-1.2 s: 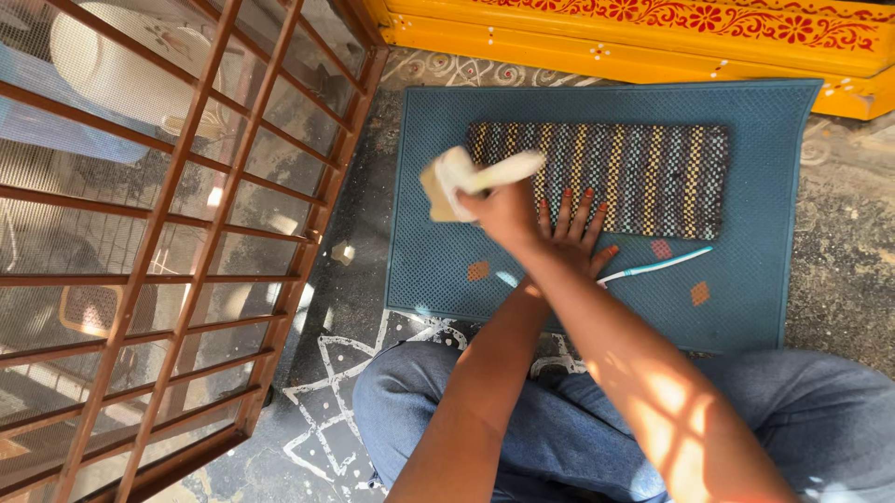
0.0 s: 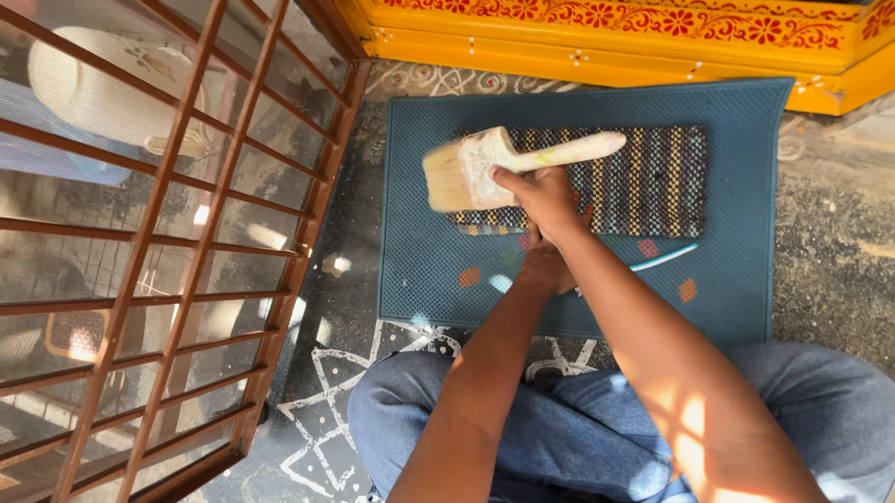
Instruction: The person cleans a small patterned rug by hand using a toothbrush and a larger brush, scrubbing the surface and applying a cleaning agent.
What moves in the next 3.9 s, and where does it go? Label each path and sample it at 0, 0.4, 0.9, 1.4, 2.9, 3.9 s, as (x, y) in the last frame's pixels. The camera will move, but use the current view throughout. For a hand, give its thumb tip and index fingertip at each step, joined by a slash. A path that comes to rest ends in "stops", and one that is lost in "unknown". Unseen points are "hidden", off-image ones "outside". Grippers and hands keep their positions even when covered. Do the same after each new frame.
large white paintbrush: (503, 165) (713, 168) (583, 214) (546, 200) (722, 190) (815, 155)
small striped woven rug: (585, 182) (585, 182) (585, 182) (585, 182) (585, 182) (586, 223)
left hand: (602, 262)/(587, 213) (602, 260)/(585, 210) (587, 262)/(586, 219) (585, 269)/(572, 237) (538, 231)/(552, 210) (562, 168)/(554, 142)
right hand: (502, 179)/(511, 168) (695, 173)/(716, 165) (575, 233)/(591, 203) (538, 207)/(545, 196) (709, 190)/(707, 197) (788, 163)/(790, 157)

